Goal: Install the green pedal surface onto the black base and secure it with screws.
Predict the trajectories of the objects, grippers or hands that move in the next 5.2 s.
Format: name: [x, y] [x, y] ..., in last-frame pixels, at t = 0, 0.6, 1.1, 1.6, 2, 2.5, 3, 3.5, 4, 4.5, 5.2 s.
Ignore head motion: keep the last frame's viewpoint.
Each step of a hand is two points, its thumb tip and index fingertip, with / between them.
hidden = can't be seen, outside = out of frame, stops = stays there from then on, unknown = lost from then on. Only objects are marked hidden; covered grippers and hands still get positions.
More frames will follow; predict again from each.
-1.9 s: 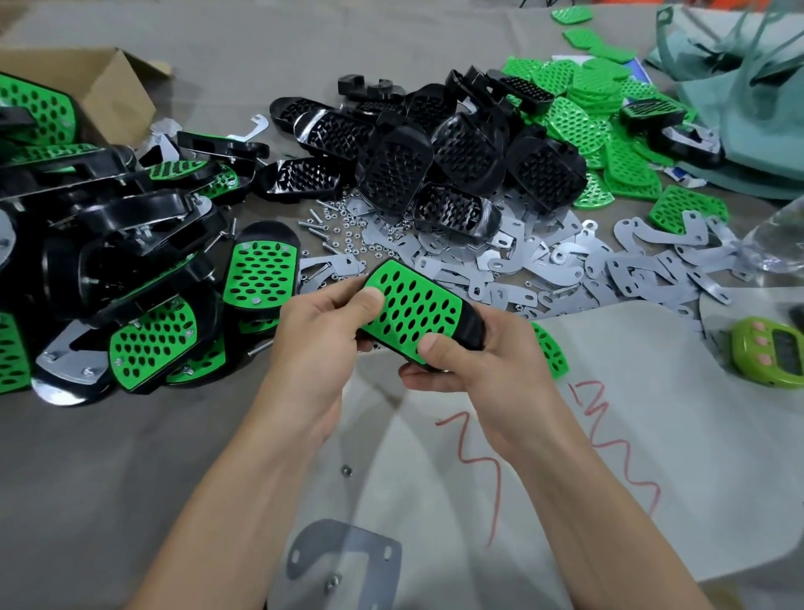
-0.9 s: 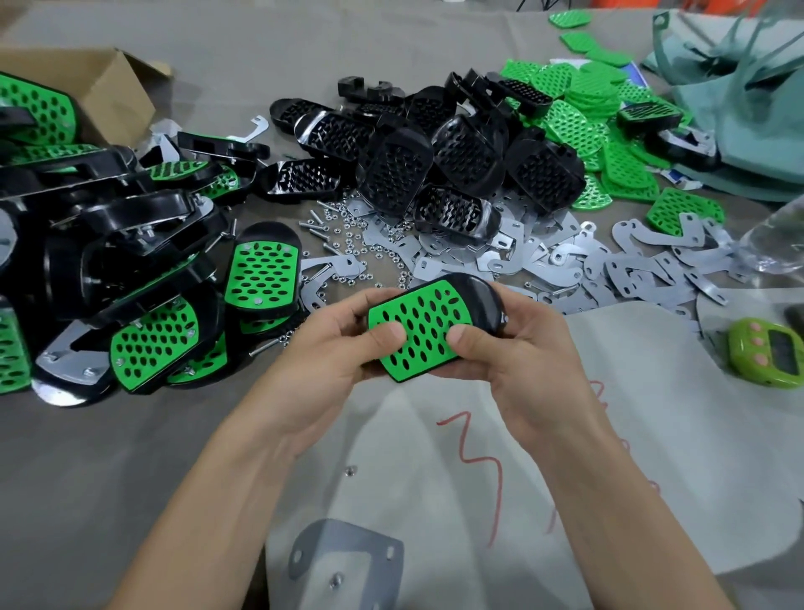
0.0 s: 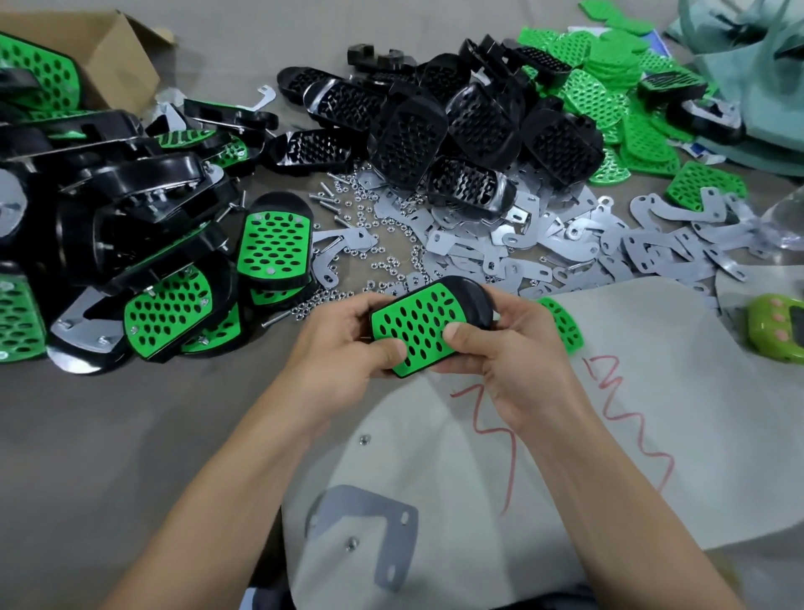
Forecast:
green perforated pedal plate: [418, 328] [421, 325] [422, 322] [385, 296] [363, 296] [389, 308] [379, 312] [372, 309] [368, 311] [359, 310] [385, 311]
black pedal base: [432, 325] [435, 321] [435, 318] [400, 294] [376, 296] [399, 308] [383, 316] [347, 304] [345, 305] [342, 308] [385, 311]
small silver screw: hidden hidden hidden hidden hidden hidden [362, 296] [358, 312] [356, 313] [356, 317] [330, 302]
left hand: [400, 354]/[410, 310] [404, 369]/[412, 302] [402, 362]/[406, 301] [358, 314]/[374, 283] [343, 315]/[348, 278] [369, 321]/[380, 297] [378, 323]/[384, 305] [384, 322]/[384, 298] [390, 314]/[385, 287] [373, 313]/[372, 281] [368, 312]/[365, 274]
right hand: [441, 335]/[438, 300] [444, 331]/[440, 299] [447, 327]/[442, 298] [460, 277]/[437, 263] [352, 216]/[347, 221] [364, 184]/[350, 191] [378, 301]/[380, 300] [370, 321]/[376, 320] [368, 309]/[372, 312] [369, 319]/[368, 320] [343, 309]/[364, 302]

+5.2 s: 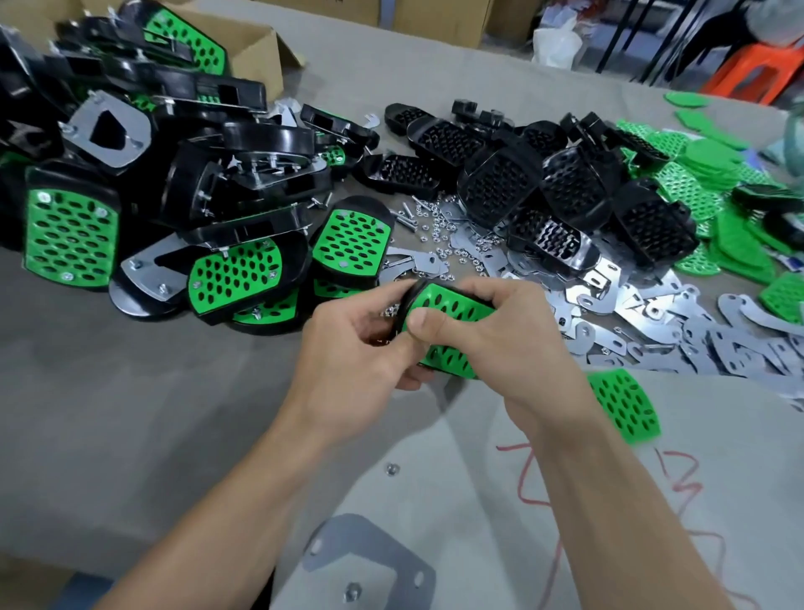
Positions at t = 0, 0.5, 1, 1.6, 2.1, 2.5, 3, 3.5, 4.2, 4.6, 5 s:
green perforated pedal plate: [452, 330] [423, 291] [427, 294] [432, 298] [435, 285] [465, 283] [445, 289] [427, 281] [459, 305] [445, 293] [451, 287]
black pedal base: [452, 330] [437, 292] [441, 295] [442, 298] [414, 280] [441, 282] [430, 284] [439, 282] [429, 304] [427, 309] [437, 318]
small silver screw: [398, 305] [382, 289] [382, 289] [382, 289] [415, 302] [419, 305] [423, 309] hidden hidden hidden hidden
left hand: [432, 327]/[445, 284] [401, 307]/[409, 277] [400, 306]/[407, 275] [406, 312]/[404, 283] [419, 318]/[410, 282] [444, 320]/[420, 250] [440, 314]/[432, 283] [400, 300]/[401, 286] [404, 269]/[431, 301] [385, 284]/[430, 300] [396, 295]/[424, 297]
right hand: [411, 315]/[428, 317] [474, 301]/[470, 267] [474, 306]/[480, 267] [470, 312]/[481, 274] [398, 305]/[417, 323] [439, 301]/[453, 329] [424, 322]/[441, 340] [516, 274]/[509, 267] [458, 328]/[469, 296] [482, 328]/[449, 296] [491, 315]/[464, 269]

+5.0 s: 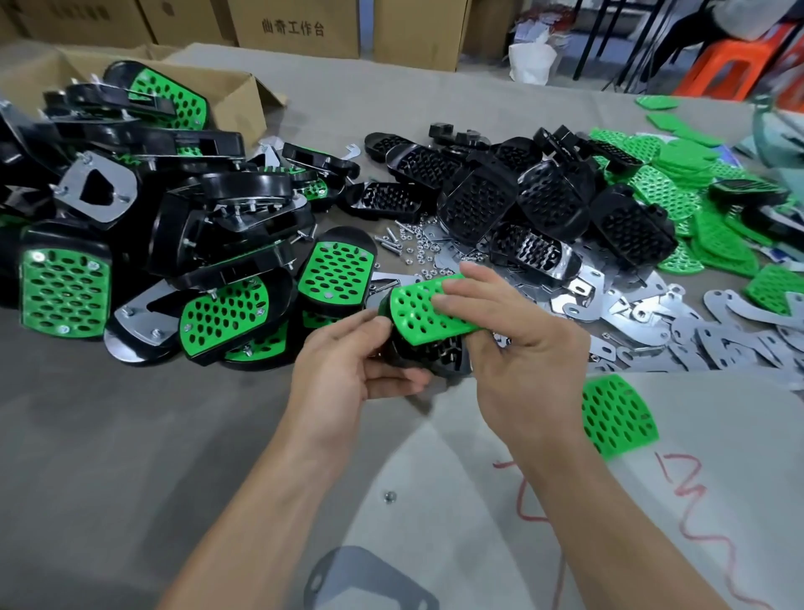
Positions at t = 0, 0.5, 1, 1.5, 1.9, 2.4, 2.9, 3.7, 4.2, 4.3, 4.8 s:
green perforated pedal plate: [435, 309] [410, 324] [429, 331] [430, 342] [442, 337] [435, 340] [444, 346] [447, 336] [454, 326] [445, 323] [439, 329]
black pedal base: [425, 341] [418, 330] [438, 328] [444, 341] [453, 334] [447, 339] [455, 344] [458, 336] [459, 331] [454, 329] [441, 329]
left hand: [383, 322]/[411, 321] [379, 320]/[401, 312] [410, 322]/[419, 297] [397, 340]/[411, 309] [406, 346]/[417, 301] [392, 318]/[414, 296] [407, 349]/[426, 312] [427, 363]/[421, 297] [441, 375]/[423, 271] [436, 372]/[415, 272] [425, 374]/[407, 278]
right hand: [478, 333]/[445, 292] [459, 365]/[406, 324] [441, 332]/[447, 295] [435, 339]/[435, 317] [444, 329]/[445, 302] [439, 335]/[436, 313] [441, 340]/[444, 309] [463, 334]/[451, 301] [466, 320]/[456, 295] [464, 316]/[454, 290] [461, 310]/[455, 301]

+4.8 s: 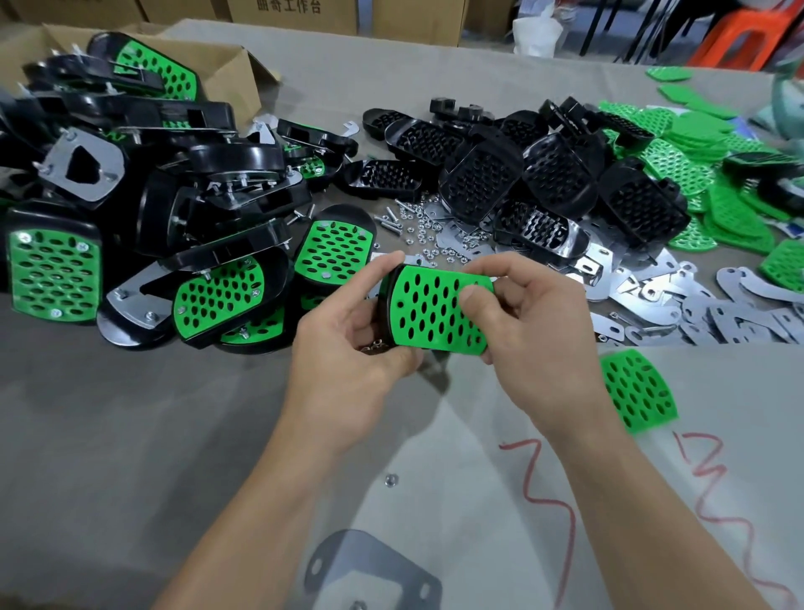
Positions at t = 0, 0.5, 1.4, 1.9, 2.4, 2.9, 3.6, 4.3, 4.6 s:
green perforated pedal plate: [441, 309] [434, 318] [430, 320] [430, 331] [422, 328] [412, 318] [423, 320] [447, 295] [454, 298]
black pedal base: [442, 309] [436, 317] [443, 318] [442, 333] [434, 330] [427, 318] [438, 318] [462, 298] [468, 299]
left hand: [426, 356]/[406, 255] [407, 332]/[408, 268] [412, 334]/[417, 288] [427, 237]/[404, 314] [404, 250]/[385, 319] [379, 242]/[369, 312] [462, 273]/[431, 276] [420, 279]/[443, 270] [428, 285]/[447, 270]
right hand: [463, 290]/[457, 279] [448, 296]/[458, 284] [444, 297]/[455, 304] [435, 307]/[445, 324] [435, 303]/[433, 314] [433, 327]/[415, 301] [445, 325]/[436, 308] [463, 300]/[458, 288] [465, 293]/[469, 295]

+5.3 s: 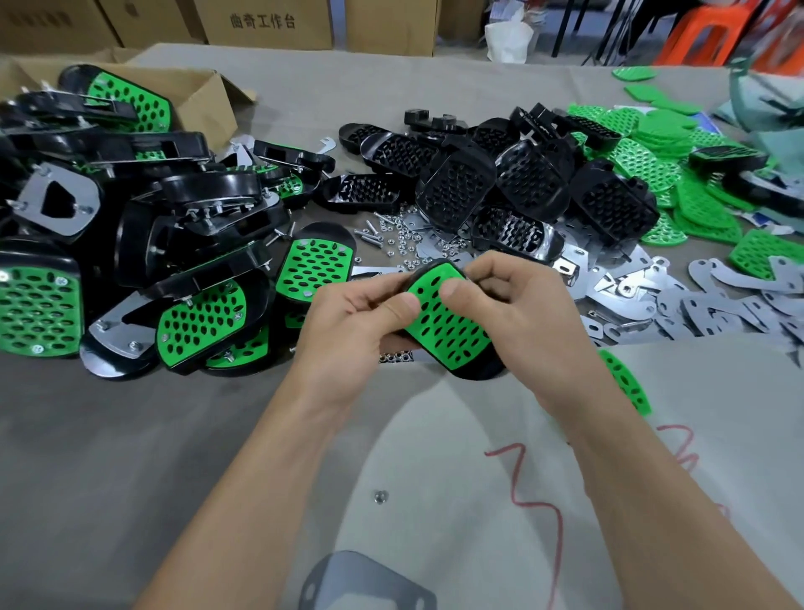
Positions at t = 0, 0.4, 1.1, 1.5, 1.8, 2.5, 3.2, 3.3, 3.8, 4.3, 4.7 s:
green perforated pedal plate: [446, 317] [453, 343] [451, 333] [442, 317] [443, 311] [442, 308] [442, 307] [442, 307] [448, 311] [451, 319] [451, 322]
black pedal base: [454, 323] [458, 346] [456, 341] [446, 324] [448, 321] [446, 319] [446, 319] [445, 318] [449, 322] stops
left hand: [413, 303]/[437, 279] [428, 317]/[453, 291] [427, 326]/[440, 289] [420, 315]/[429, 272] [438, 360]/[438, 263] [455, 369]/[445, 258] [440, 348]/[431, 292] [441, 344]/[428, 289] [450, 344]/[438, 281] [439, 290]/[454, 279] [442, 291]/[455, 269]
right hand: [444, 283]/[450, 299] [437, 283]/[448, 304] [444, 313]/[432, 290] [455, 359]/[432, 263] [453, 359]/[434, 267] [469, 346]/[447, 272] [469, 347]/[447, 268] [470, 346]/[448, 266] [445, 290]/[440, 285] [450, 301]/[441, 284] [447, 289]/[442, 295]

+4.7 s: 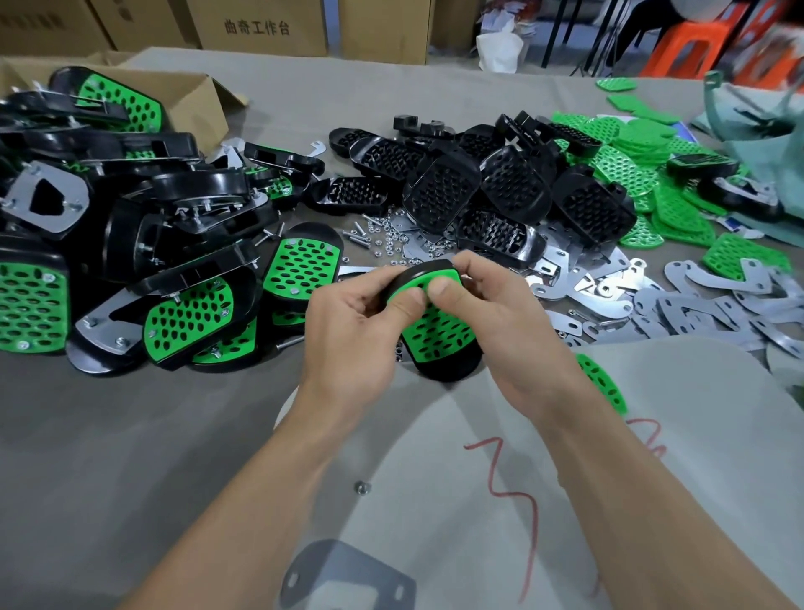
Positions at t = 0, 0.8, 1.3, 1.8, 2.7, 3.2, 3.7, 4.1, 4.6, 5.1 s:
green perforated pedal plate: [433, 318] [430, 322] [441, 302] [423, 309] [414, 255] [419, 306] [398, 300] [407, 302] [408, 307] [414, 307]
black pedal base: [435, 322] [433, 324] [438, 310] [423, 308] [414, 261] [416, 315] [396, 309] [407, 311] stops
small silver screw: hidden hidden hidden hidden hidden hidden hidden [434, 255] [417, 269] [425, 273]
left hand: [424, 288]/[436, 266] [412, 285]/[426, 274] [408, 280]/[430, 253] [414, 278]/[440, 256] [421, 204]/[429, 211] [427, 254]/[428, 261] [389, 254]/[401, 251] [392, 261]/[411, 248] [407, 267]/[418, 246] [415, 271]/[424, 248]
right hand: [429, 285]/[425, 292] [422, 278]/[427, 295] [456, 272]/[441, 263] [448, 295]/[428, 261] [436, 218]/[425, 195] [506, 232]/[490, 280] [470, 305]/[468, 315] [450, 267]/[447, 260] [417, 276]/[412, 267] [426, 278]/[435, 274]

